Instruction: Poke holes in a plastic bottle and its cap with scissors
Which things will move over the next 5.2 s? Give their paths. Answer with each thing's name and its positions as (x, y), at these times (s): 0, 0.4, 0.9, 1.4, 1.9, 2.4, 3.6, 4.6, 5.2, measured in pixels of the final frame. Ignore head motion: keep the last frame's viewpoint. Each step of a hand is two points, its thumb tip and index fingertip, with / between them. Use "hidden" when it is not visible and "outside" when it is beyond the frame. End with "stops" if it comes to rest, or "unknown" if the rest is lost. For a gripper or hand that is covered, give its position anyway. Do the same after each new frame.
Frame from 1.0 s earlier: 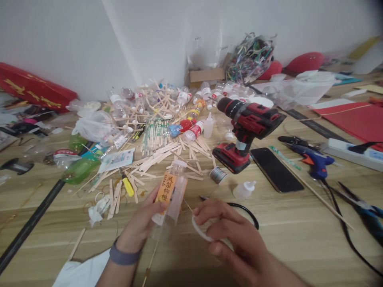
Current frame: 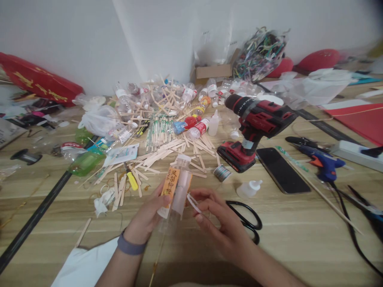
clear bottle toy with orange label and stick rotor: (175, 192) (177, 193) (177, 194) (171, 189) (169, 186) (176, 190) (177, 191) (161, 218) (147, 204)
white plastic pull ring: (195, 204) (197, 205) (197, 205) (201, 207) (221, 195) (203, 202) (200, 202) (187, 218) (198, 213)
left hand: (174, 196)/(176, 173) (176, 196)/(180, 174) (176, 197)/(183, 176) (174, 188)/(175, 176) (172, 188)/(167, 171) (180, 192)/(176, 173) (180, 193)/(179, 176) (164, 215)/(156, 197) (151, 203)/(148, 193)
right hand: (197, 215)/(194, 219) (197, 215)/(194, 220) (198, 214)/(193, 219) (204, 216)/(201, 225) (231, 199)/(230, 216) (208, 206)/(210, 221) (201, 211)/(199, 221) (190, 226)/(190, 238) (205, 220)/(208, 236)

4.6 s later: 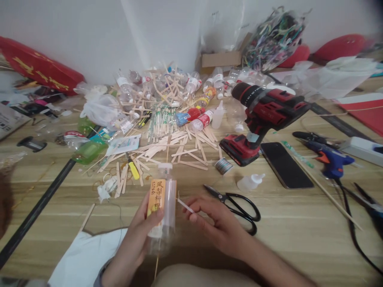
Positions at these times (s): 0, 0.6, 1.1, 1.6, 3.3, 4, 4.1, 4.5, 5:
clear bottle toy with orange label and stick rotor: (162, 206) (148, 192) (141, 180) (154, 177) (152, 179) (179, 194) (178, 194) (159, 183) (149, 180)
white plastic pull ring: (186, 206) (198, 203) (271, 174) (304, 169) hidden (208, 193) (206, 193) (228, 188) (314, 169)
left hand: (164, 203)/(157, 187) (151, 192)/(149, 182) (144, 177)/(144, 175) (157, 175)/(158, 169) (156, 176)/(155, 169) (185, 196)/(184, 172) (185, 196)/(183, 171) (163, 183)/(158, 167) (152, 177)/(149, 166)
right hand: (190, 215)/(189, 226) (205, 209)/(206, 225) (296, 174)/(287, 199) (316, 176)/(299, 203) unknown

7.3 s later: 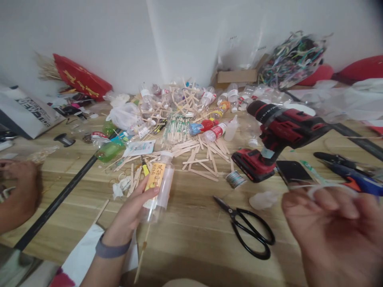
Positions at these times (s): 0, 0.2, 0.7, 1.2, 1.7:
clear bottle toy with orange label and stick rotor: (159, 186) (162, 186) (165, 191) (162, 187) (187, 165)
white plastic pull ring: (331, 192) (255, 196) (192, 195) (182, 172) (175, 156)
left hand: (161, 185)/(157, 172) (165, 186)/(161, 171) (168, 193)/(168, 172) (157, 182)/(171, 174) (161, 168)/(177, 169)
right hand: (333, 190)/(327, 220) (273, 193)/(269, 219) (196, 200)/(197, 208) (194, 175)/(193, 168) (186, 149)/(188, 136)

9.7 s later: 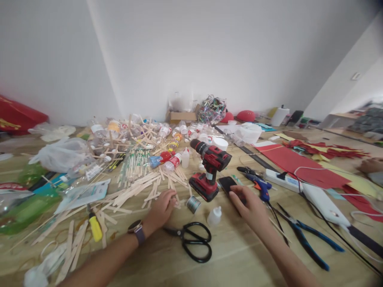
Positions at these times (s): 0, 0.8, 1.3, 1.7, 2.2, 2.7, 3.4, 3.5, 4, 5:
black smartphone: (232, 188) (221, 200) (227, 201) (228, 195) (234, 194) (246, 191) (240, 194) (238, 195) (234, 196) (233, 190)
black scissors: (189, 238) (189, 238) (189, 238) (189, 238) (189, 238) (189, 238) (189, 238) (189, 238) (191, 226) (191, 226)
left hand: (173, 198)/(178, 195) (172, 207)/(177, 206) (173, 206)/(176, 206) (173, 205)/(177, 204) (174, 235)/(182, 223) (180, 277)/(189, 262) (196, 278)/(197, 265) (198, 272)/(199, 260) (192, 249)/(190, 251) (181, 270)/(192, 252)
right hand: (231, 192)/(231, 191) (205, 179)/(210, 178) (208, 172)/(212, 169) (227, 202)/(238, 186) (234, 194)/(238, 197) (260, 183)/(240, 177) (253, 183)/(234, 181) (252, 183)/(231, 184) (246, 178)/(239, 181) (231, 201)/(242, 184)

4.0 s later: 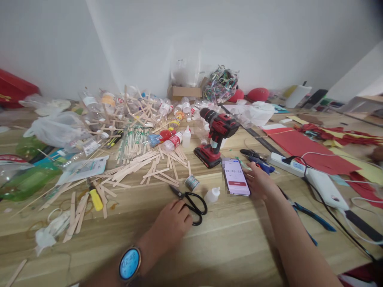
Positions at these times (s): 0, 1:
left hand: (189, 221)/(187, 222) (177, 237)/(189, 223)
right hand: (250, 161)/(241, 163) (230, 181)/(244, 166)

